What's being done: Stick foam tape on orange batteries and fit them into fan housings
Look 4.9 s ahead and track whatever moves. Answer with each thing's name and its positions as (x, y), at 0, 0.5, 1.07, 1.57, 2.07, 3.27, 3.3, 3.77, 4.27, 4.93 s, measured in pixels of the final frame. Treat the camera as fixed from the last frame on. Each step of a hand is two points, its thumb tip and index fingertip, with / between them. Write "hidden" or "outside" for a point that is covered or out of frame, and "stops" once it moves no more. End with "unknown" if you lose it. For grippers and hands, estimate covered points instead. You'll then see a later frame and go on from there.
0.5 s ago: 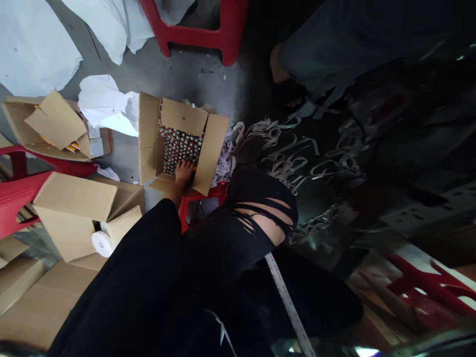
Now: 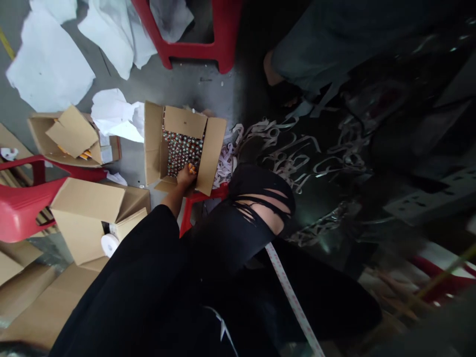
bunch of orange batteries: (191, 170) (175, 243) outside hidden hidden hidden hidden hidden hidden hidden
orange battery: hidden hidden hidden hidden outside (262, 310) (266, 315) outside outside outside
left hand: (195, 172)/(190, 168) (176, 272)/(182, 225) outside unknown

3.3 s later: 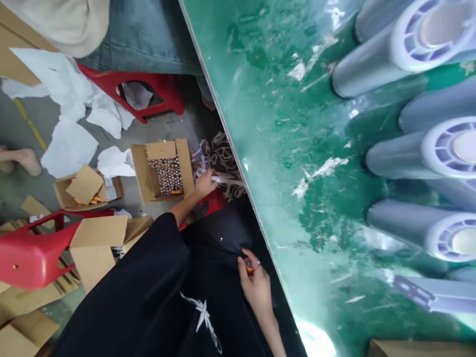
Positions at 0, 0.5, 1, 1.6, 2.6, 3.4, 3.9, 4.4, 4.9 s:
white foam tape roll: hidden (194, 256) (254, 330) outside outside outside stops
orange battery: (249, 268) (236, 311) hidden hidden hidden hidden outside outside outside
left hand: (215, 183)/(215, 176) (175, 284)/(193, 308) unknown
right hand: (241, 259)/(242, 250) (217, 263)/(211, 246) outside outside unknown

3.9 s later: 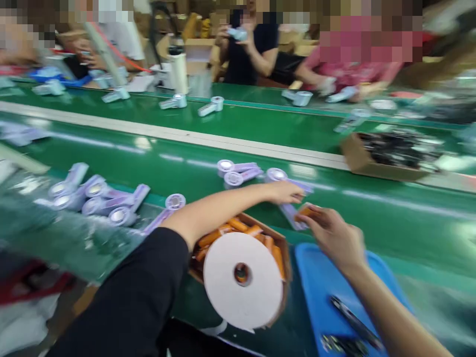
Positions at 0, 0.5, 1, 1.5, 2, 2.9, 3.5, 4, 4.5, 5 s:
white foam tape roll: (242, 279) (242, 279) (242, 279) (242, 279) (242, 279) (226, 254) (167, 236) (205, 241) (209, 266) (232, 257)
orange battery: (306, 212) (337, 237) (373, 266) hidden hidden hidden hidden hidden hidden hidden
orange battery: hidden hidden hidden hidden hidden hidden (254, 284) (283, 312) (296, 304) (374, 348)
lilac fan housing: (291, 204) (291, 200) (305, 205) hidden hidden hidden hidden hidden hidden hidden
pair of lilac fan housings: (238, 173) (238, 173) (238, 173) (256, 174) (74, 256) (76, 246) stops
lilac fan housing: (287, 180) (287, 180) (287, 180) (292, 181) (250, 169) (179, 221) stops
right hand: (304, 217)/(307, 214) (289, 208)/(288, 207) (299, 213)/(295, 212) (286, 188)/(288, 173) (238, 178)/(244, 160) outside/(281, 347) (243, 282)/(252, 269) (264, 301)/(260, 263) (289, 289)/(301, 258) (350, 329)/(388, 316)

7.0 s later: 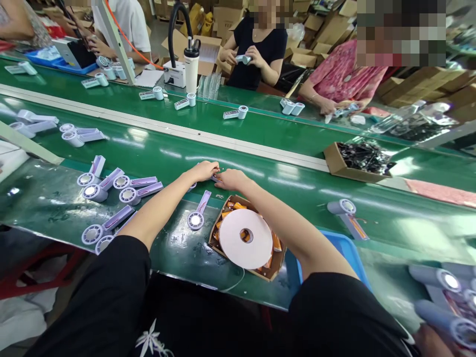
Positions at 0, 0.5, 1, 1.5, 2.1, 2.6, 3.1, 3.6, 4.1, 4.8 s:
white foam tape roll: (245, 238) (246, 228) (200, 193) (220, 214) (234, 221) (248, 229) stops
orange battery: hidden hidden (237, 251) (272, 235) (293, 232) (343, 228) (307, 188) (222, 170) (229, 174) (239, 180)
lilac fan housing: (210, 175) (254, 181) stops
lilac fan housing: (192, 184) (192, 184) (192, 184) (192, 184) (192, 184) (218, 178) (205, 173) (212, 182) (216, 185) (231, 176)
left hand: (216, 169)/(217, 171) (233, 259)/(245, 233) (196, 220)/(200, 197) (206, 229)/(219, 218) (218, 234)/(239, 229) (228, 197)/(225, 187) (203, 172)/(201, 174) (211, 183)/(210, 183) (218, 172)/(218, 176) (225, 163)/(221, 153)
right hand: (216, 185)/(216, 179) (304, 232)/(297, 224) (236, 256)/(228, 250) (273, 234)/(269, 228) (273, 229)/(270, 221) (351, 224)/(357, 211) (264, 182)/(269, 164) (217, 175)/(220, 168) (218, 187)/(217, 181) (278, 170)/(271, 171)

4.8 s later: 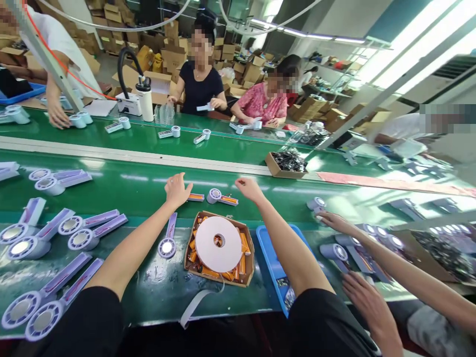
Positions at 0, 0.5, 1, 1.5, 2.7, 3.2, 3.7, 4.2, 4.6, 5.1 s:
white foam tape roll: (219, 243) (220, 244) (204, 223) (196, 233) hidden (217, 244) stops
orange battery: (228, 200) (235, 200) (263, 206) stops
orange battery: hidden hidden hidden (223, 231) (276, 247) (298, 248) (262, 242) (254, 253) (221, 253) (186, 192)
lilac fan housing: (169, 238) (169, 238) (169, 238) (169, 238) (169, 238) (169, 238) (168, 213) (168, 193) (175, 195) (177, 199)
lilac fan housing: (222, 197) (227, 198) (256, 204) stops
left hand: (190, 184)/(185, 174) (204, 269)/(221, 249) (186, 243)/(200, 225) (183, 253)/(195, 233) unknown
right hand: (235, 183)/(231, 185) (233, 198)/(238, 201) (191, 305)/(206, 323) (224, 234)/(218, 231) (261, 244)/(262, 228) (276, 243)/(277, 227) (251, 247)/(253, 230) (249, 253)/(254, 233) (227, 252)/(230, 231) (186, 194)/(183, 186)

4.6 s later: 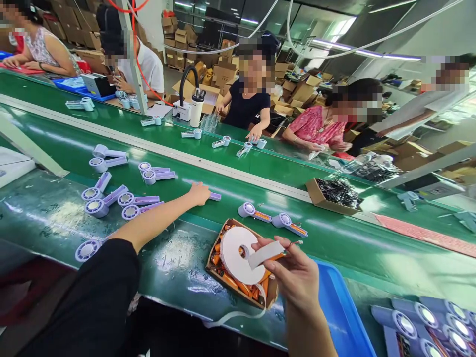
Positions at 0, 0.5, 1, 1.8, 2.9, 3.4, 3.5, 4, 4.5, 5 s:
white foam tape roll: (242, 254) (242, 254) (242, 254) (242, 254) (241, 246) (217, 229) (218, 232) (225, 246) (229, 240) (244, 254)
orange battery: (268, 254) (221, 194) (214, 204) (225, 206) (257, 214) stops
orange battery: hidden hidden hidden hidden hidden (263, 253) (264, 258) (282, 265) (269, 262) (346, 263)
lilac fan housing: (208, 194) (210, 199) (211, 199) (221, 203) (252, 208) stops
left hand: (203, 202)/(206, 200) (213, 194)/(213, 196) (218, 193)/(217, 195) (226, 196)/(222, 195) (224, 260)/(238, 244) (194, 247)/(216, 232) (195, 248)/(218, 235) (209, 259)/(227, 250) (209, 251)/(233, 252) (225, 246)/(234, 230)
right hand: (261, 260)/(267, 241) (219, 196)/(217, 188) (213, 208)/(213, 203) (222, 205)/(222, 204) (246, 298)/(245, 320) (257, 261)/(259, 255) (255, 265)/(256, 261) (293, 272)/(294, 279) (255, 272)/(253, 256) (336, 259)/(351, 250)

